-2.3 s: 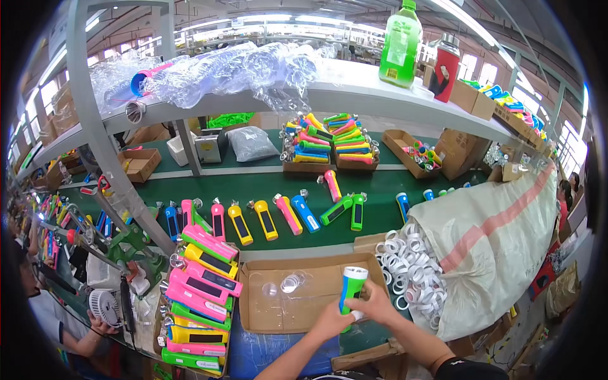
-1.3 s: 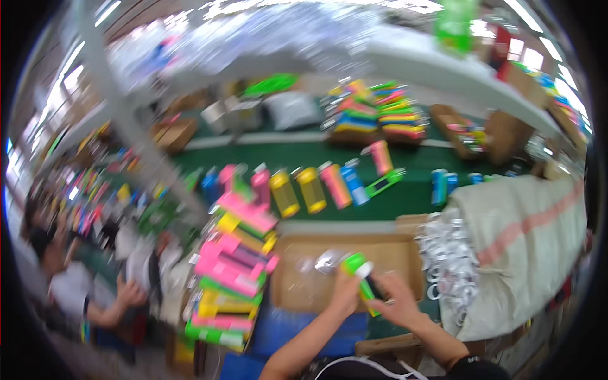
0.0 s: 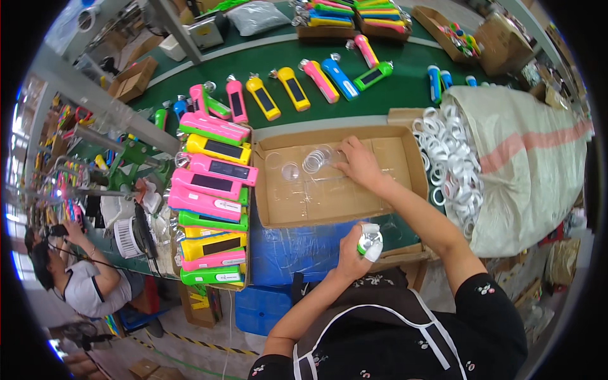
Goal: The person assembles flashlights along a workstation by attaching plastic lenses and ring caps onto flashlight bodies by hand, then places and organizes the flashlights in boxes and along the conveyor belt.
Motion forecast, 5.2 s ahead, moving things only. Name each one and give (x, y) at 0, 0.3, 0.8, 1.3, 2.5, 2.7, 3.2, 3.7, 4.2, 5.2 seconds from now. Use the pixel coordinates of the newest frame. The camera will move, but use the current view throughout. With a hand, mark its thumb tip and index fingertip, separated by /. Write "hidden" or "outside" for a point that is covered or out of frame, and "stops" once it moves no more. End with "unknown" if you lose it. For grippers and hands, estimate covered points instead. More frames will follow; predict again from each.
green and yellow flashlight: (368, 247) (375, 241) (390, 235) (387, 260) (374, 269) (373, 269) (368, 273) (367, 275) (365, 270) (365, 269)
clear plastic lens: (337, 161) (383, 179) hidden hidden hidden hidden hidden hidden hidden hidden
white ring cap: hidden (440, 197) (439, 198) (397, 233) (382, 250) (380, 250) (376, 254) (376, 253) (370, 246) (374, 247)
left hand: (378, 242)/(372, 229) (383, 243)/(373, 227) (395, 245)/(389, 230) (377, 237)/(386, 240) (390, 271)/(383, 251) (390, 266)/(382, 247) (384, 271)/(381, 252) (385, 271)/(382, 252) (381, 262)/(375, 245) (386, 263)/(380, 243)
right hand: (338, 162)/(341, 147) (383, 178)/(381, 173) (432, 209)/(434, 203) (396, 253)/(391, 242) (391, 256)/(396, 254) (387, 252)/(393, 251) (389, 254)/(392, 254) (390, 252)/(393, 252) (383, 246)/(386, 246) (381, 244)/(376, 225)

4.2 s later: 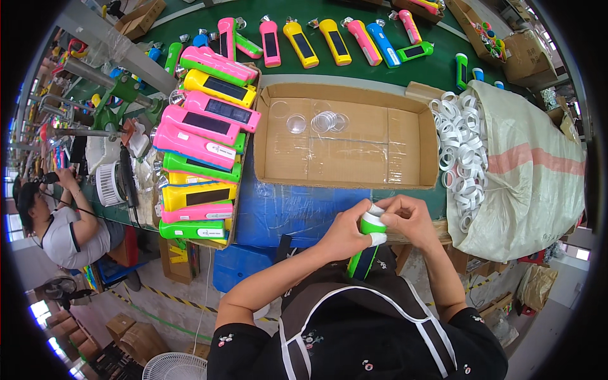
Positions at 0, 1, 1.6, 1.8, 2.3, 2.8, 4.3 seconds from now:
green and yellow flashlight: (368, 243) (371, 243) (386, 232) (384, 224) (388, 230) (388, 225) (463, 63)
white ring cap: (374, 218) (381, 219) (398, 228) (397, 222) (404, 231) (402, 226) hidden
left hand: (378, 237)/(375, 217) (385, 239)/(381, 216) (395, 241)/(387, 206) (391, 241)/(393, 211) (397, 229)/(396, 206) (396, 227)/(395, 202) (377, 199)/(379, 177)
right hand: (385, 220)/(387, 221) (385, 217)/(380, 196) (392, 241)/(401, 200) (376, 246)/(389, 200) (394, 231)/(384, 207) (396, 218)/(383, 204) (446, 60)/(460, 48)

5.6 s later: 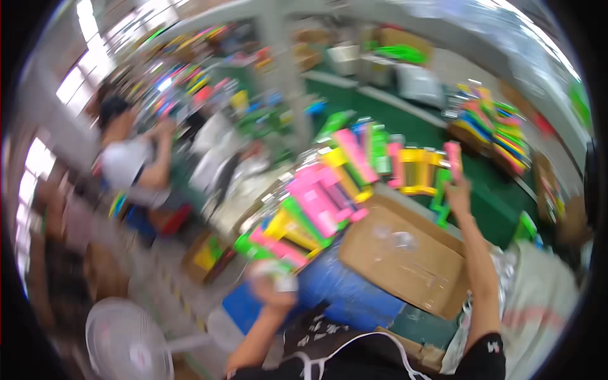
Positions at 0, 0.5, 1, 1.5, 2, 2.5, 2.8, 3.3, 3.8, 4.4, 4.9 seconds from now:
cardboard box full of flashlights: (304, 209) (300, 206) (303, 198) (319, 184) (420, 223) (526, 211) (530, 209) (528, 221) (524, 207) (516, 195) (512, 198)
bunch of colorful flashlights: (404, 166) (390, 169) stops
left hand: (288, 282)/(276, 273) (213, 232)/(210, 224) (226, 231)/(234, 227) (259, 224)/(272, 217) (330, 232)/(346, 212) (491, 209)/(495, 196) (502, 206)/(506, 196) (506, 218)/(509, 208) (500, 201)/(502, 193) (490, 186)/(491, 183) (485, 177)/(488, 181)
right hand: (438, 182)/(444, 177) (320, 266)/(322, 255) (283, 272)/(313, 247) (281, 284)/(311, 247) (404, 286)/(430, 249) (517, 254)/(524, 231) (530, 244)/(534, 223) (529, 255)/(533, 235) (528, 234)/(529, 220) (524, 214)/(522, 205) (517, 192)/(520, 187)

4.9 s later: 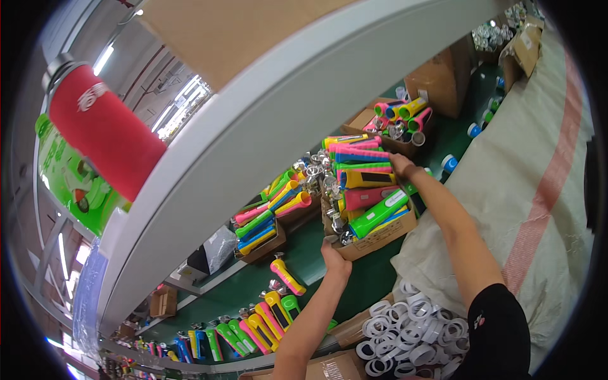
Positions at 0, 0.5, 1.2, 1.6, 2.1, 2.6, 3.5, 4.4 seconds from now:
cardboard box full of flashlights: (367, 199) (357, 199) (352, 186) (353, 179) (346, 172) (335, 160) (334, 171) (334, 171)
left hand: (316, 241)/(325, 233) (324, 238)/(328, 231) (334, 217)/(335, 208) (339, 208)/(340, 203) (352, 206)/(331, 209) (337, 196)/(327, 201) outside/(473, 365) outside
right hand: (372, 172)/(371, 160) (387, 147)/(388, 138) (386, 170)/(389, 163) (390, 198)/(385, 169) (379, 182)/(381, 163) (368, 178)/(372, 159) unknown

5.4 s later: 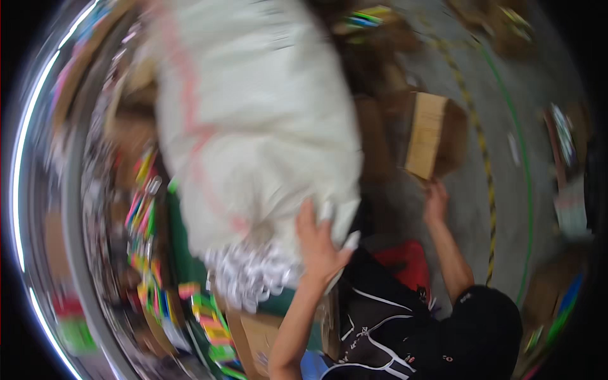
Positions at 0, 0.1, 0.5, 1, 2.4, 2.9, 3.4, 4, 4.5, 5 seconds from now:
shallow cardboard tray: (435, 136) (429, 109) (211, 308) outside outside stops
bunch of colorful flashlights: (214, 332) (214, 332) (214, 332) (214, 332) (219, 316) (217, 316) (210, 332) outside outside outside
green and blue flashlight: hidden hidden hidden (214, 303) (214, 303) (214, 303) (214, 303) (214, 303) (214, 303) (219, 273)
left hand: (354, 237)/(327, 210) (372, 256)/(320, 229) (296, 375)/(283, 367) outside (227, 340)/(229, 345) (219, 325)/(222, 321) (211, 335)/(211, 328) outside outside outside
right hand: (433, 182)/(431, 176) (434, 175)/(432, 166) (307, 358)/(292, 357) (333, 362)/(329, 368) (212, 291)/(201, 263) (206, 302)/(208, 294) (198, 321)/(207, 321) outside (228, 364)/(220, 366) (222, 256)/(214, 261)

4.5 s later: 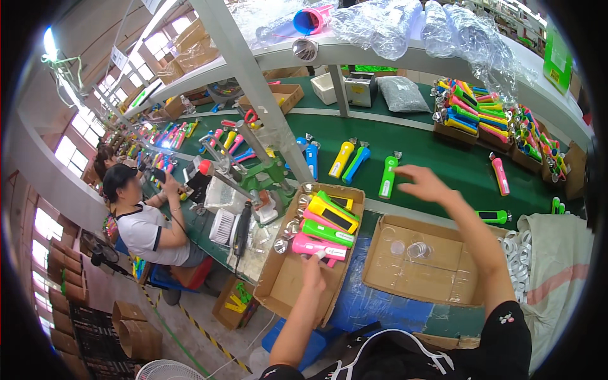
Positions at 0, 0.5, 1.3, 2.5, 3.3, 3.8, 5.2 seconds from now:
shallow cardboard tray: (306, 261) (306, 261) (306, 261) (319, 260) (352, 249) stops
green and blue flashlight: (490, 217) (488, 215) (334, 221) hidden hidden hidden hidden
pink and yellow flashlight: (500, 176) (500, 176) (509, 176) (322, 252) hidden hidden (322, 256)
green flashlight: (388, 178) (388, 178) (388, 178) (388, 178) (397, 174) (422, 303) (427, 309)
left hand: (321, 253)/(312, 245) (329, 255)/(311, 237) (341, 217)/(333, 210) (297, 278)/(277, 266) (318, 274)/(308, 262) (426, 296)/(429, 273) (431, 311)/(430, 300)
right hand: (404, 190)/(396, 171) (498, 225)/(493, 209) (494, 177)/(495, 159) (343, 266)/(335, 245) (388, 196)/(399, 167) (429, 272)/(433, 249) (429, 255)/(435, 251)

